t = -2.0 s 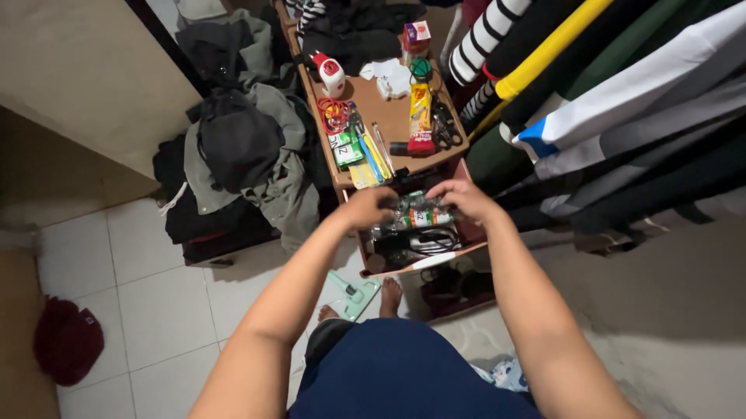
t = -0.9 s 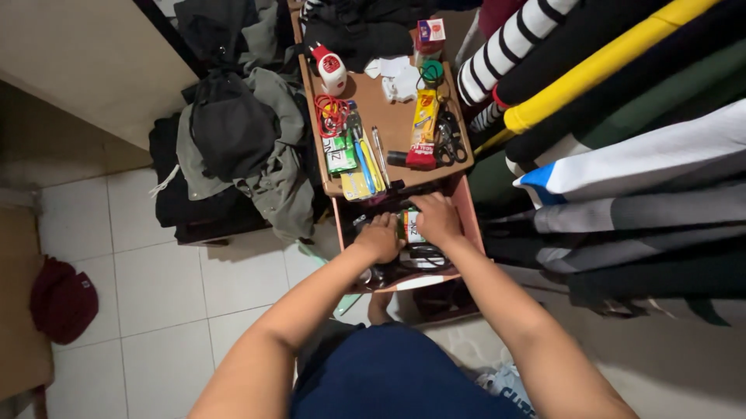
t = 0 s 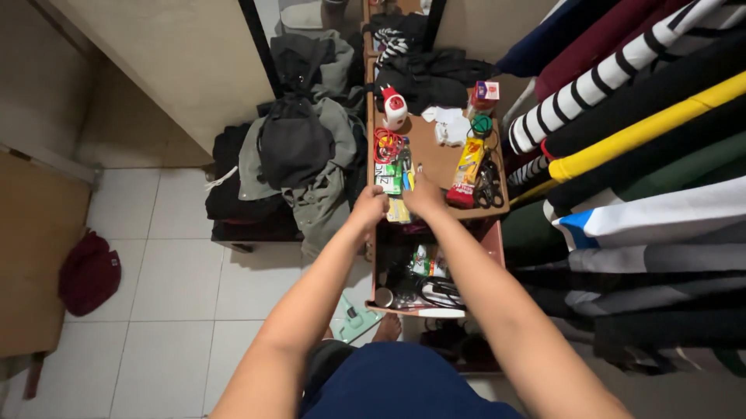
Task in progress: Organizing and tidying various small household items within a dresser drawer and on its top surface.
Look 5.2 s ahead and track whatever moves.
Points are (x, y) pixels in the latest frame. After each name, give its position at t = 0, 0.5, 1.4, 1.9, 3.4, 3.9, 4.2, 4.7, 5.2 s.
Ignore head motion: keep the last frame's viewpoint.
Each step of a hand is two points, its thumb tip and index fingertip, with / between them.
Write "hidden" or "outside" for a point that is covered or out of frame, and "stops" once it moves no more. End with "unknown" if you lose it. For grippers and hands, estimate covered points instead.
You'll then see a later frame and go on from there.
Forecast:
toothbrush blister pack: (402, 180) (419, 184) (431, 203) (434, 229) (417, 261) (426, 259) stops
left hand: (388, 199)/(388, 189) (396, 202)/(396, 189) (418, 190)/(417, 184) (407, 213)/(411, 199) (395, 268)/(407, 256) (426, 248)/(435, 240) (459, 183)/(462, 180) (459, 160)/(459, 168) (466, 171)/(462, 176)
right hand: (406, 190)/(416, 176) (420, 188)/(423, 183) (445, 225)/(441, 209) (460, 237)/(446, 212) (433, 257)/(428, 244) (447, 235)/(444, 233) (480, 186)/(479, 181) (475, 173)/(473, 178) (462, 184)/(461, 188)

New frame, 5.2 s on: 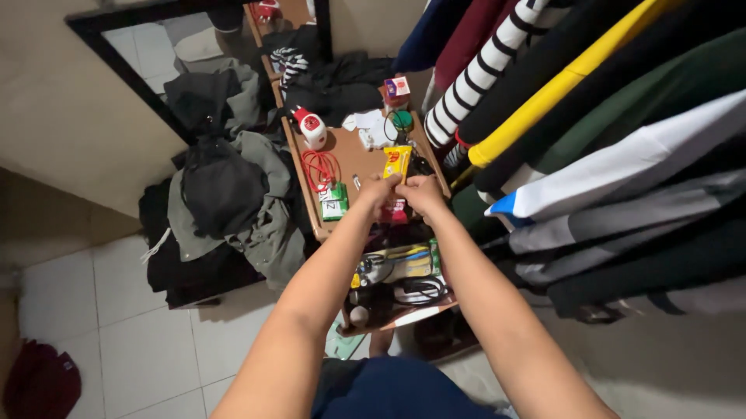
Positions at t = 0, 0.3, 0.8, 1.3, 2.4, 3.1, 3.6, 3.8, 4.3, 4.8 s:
yellow and red packet: (395, 180) (395, 185) (387, 203) (375, 205) (402, 298) (404, 292) stops
black cable with adapter: (420, 163) (420, 163) (420, 163) (420, 163) (420, 163) (416, 148) (411, 143) (411, 153) (416, 147) (422, 180)
left hand: (398, 174)/(397, 179) (398, 185)/(396, 185) (372, 188)/(374, 181) (345, 205)/(350, 201) (372, 318)/(385, 296) (406, 155)/(406, 149) (411, 157)/(405, 164) (409, 162)/(411, 162) (414, 158)/(413, 157) (402, 181)/(401, 171)
right hand: (397, 188)/(399, 192) (395, 199)/(397, 196) (398, 215)/(397, 208) (408, 223)/(405, 213) (419, 293)/(416, 275) (425, 167)/(427, 162) (423, 168)/(413, 158) (428, 169)/(416, 159) (427, 158)/(428, 134) (440, 148)/(399, 153)

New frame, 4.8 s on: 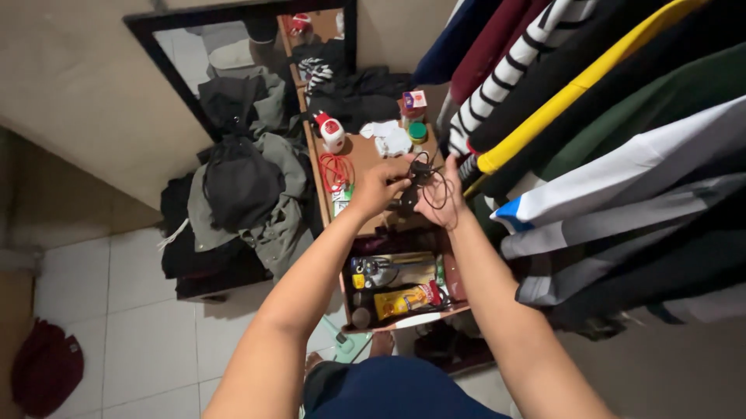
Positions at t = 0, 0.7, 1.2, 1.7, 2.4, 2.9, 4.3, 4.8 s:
black cable with adapter: (427, 182) (404, 199) (402, 248) (390, 276) (391, 269) (397, 291) stops
coiled red cable: (336, 171) (336, 171) (336, 171) (336, 171) (336, 171) (336, 171) (342, 171) (363, 238)
left hand: (408, 184)/(408, 174) (389, 185)/(402, 182) (403, 234)/(402, 232) (382, 291)/(373, 276) (381, 285)/(386, 266) (356, 227)/(359, 227) (300, 159)/(326, 163) (352, 228)/(350, 217)
right hand: (447, 154)/(407, 156) (404, 195)/(401, 178) (405, 226)/(403, 204) (399, 272)/(388, 248) (394, 276)/(392, 259) (366, 212)/(365, 212) (347, 179)/(349, 159) (373, 237)/(359, 222)

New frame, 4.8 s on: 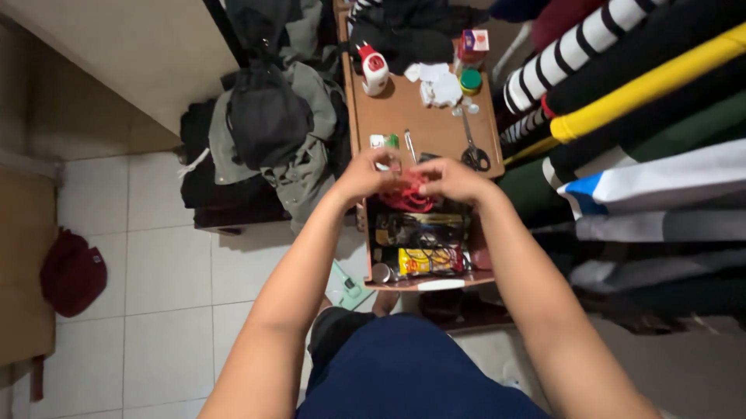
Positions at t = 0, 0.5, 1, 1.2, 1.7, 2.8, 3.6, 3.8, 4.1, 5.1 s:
coiled red cable: (406, 190) (414, 226) (414, 223) stops
black-handled scissors: (472, 148) (472, 148) (472, 148) (472, 148) (477, 134) (443, 176) (431, 208) (428, 205) (428, 210) hidden
left hand: (402, 179)/(400, 167) (405, 235)/(407, 225) (406, 232)/(410, 232) (443, 180)/(450, 180) (464, 99)/(468, 116) (416, 157)/(420, 159) (409, 221)/(402, 209) (404, 220)/(400, 204) (399, 205)/(402, 204) (359, 117)/(384, 131)
right hand: (422, 191)/(407, 173) (415, 223)/(403, 212) (425, 216)/(418, 208) (463, 166)/(459, 164) (487, 136)/(491, 133) (462, 168)/(456, 161) (437, 197)/(438, 199) (443, 197)/(443, 195) (443, 200)/(441, 205) (391, 140)/(392, 132)

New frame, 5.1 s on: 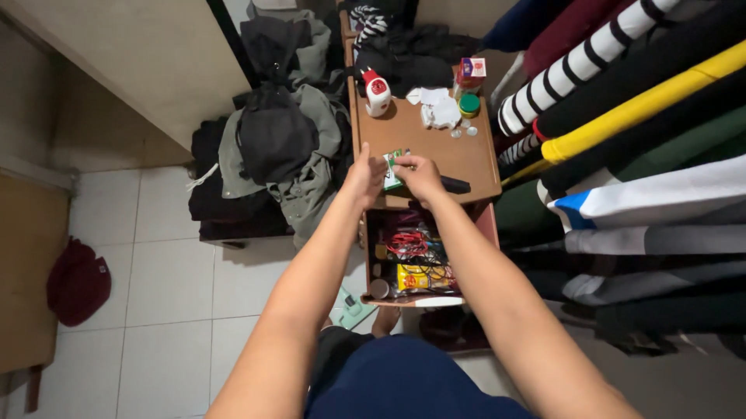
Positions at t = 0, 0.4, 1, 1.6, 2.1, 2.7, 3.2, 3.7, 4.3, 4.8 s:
green and white Zinc sachets: (395, 170) (410, 178) (418, 248) (425, 233) (432, 230) stops
clear pen: (414, 174) (414, 174) (414, 174) (414, 174) (416, 160) (411, 125) stops
black comb: (451, 184) (451, 184) (451, 184) (451, 184) (451, 184) (468, 130) (454, 152) (453, 177) stops
left hand: (364, 146)/(387, 160) (394, 166)/(391, 156) (407, 245)/(406, 242) (412, 237)/(410, 231) (425, 200)/(424, 185) (419, 166)/(422, 139) (428, 206)/(431, 177) (419, 227)/(421, 198) (407, 313)/(426, 242) (404, 295)/(422, 230)
right hand: (394, 169)/(395, 162) (419, 182)/(420, 174) (429, 242)/(429, 236) (444, 227)/(444, 224) (433, 201)/(437, 186) (440, 169)/(449, 153) (443, 183)/(454, 165) (451, 208)/(462, 188) (442, 309)/(433, 241) (459, 301)/(436, 241)

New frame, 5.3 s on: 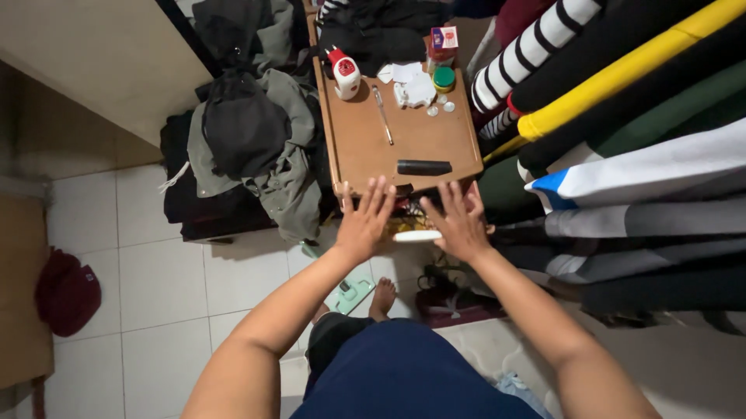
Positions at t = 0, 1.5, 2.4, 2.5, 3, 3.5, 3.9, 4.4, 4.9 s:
pink plastic drawer: (414, 216) (396, 183) stops
left hand: (393, 236)/(390, 187) (351, 128)/(353, 116) (265, 116)/(331, 111) (262, 117)/(329, 116) (263, 118)/(333, 128) (270, 130)/(336, 141) (270, 131)/(335, 141) (269, 136)/(338, 145) (266, 141)/(332, 144)
right hand: (436, 241)/(422, 201) (465, 131)/(470, 107) (502, 161)/(486, 137) (498, 173)/(484, 149) (486, 208)/(468, 178) (484, 215)/(460, 180) (485, 216)/(458, 178) (487, 221)/(458, 180) (486, 224)/(458, 185)

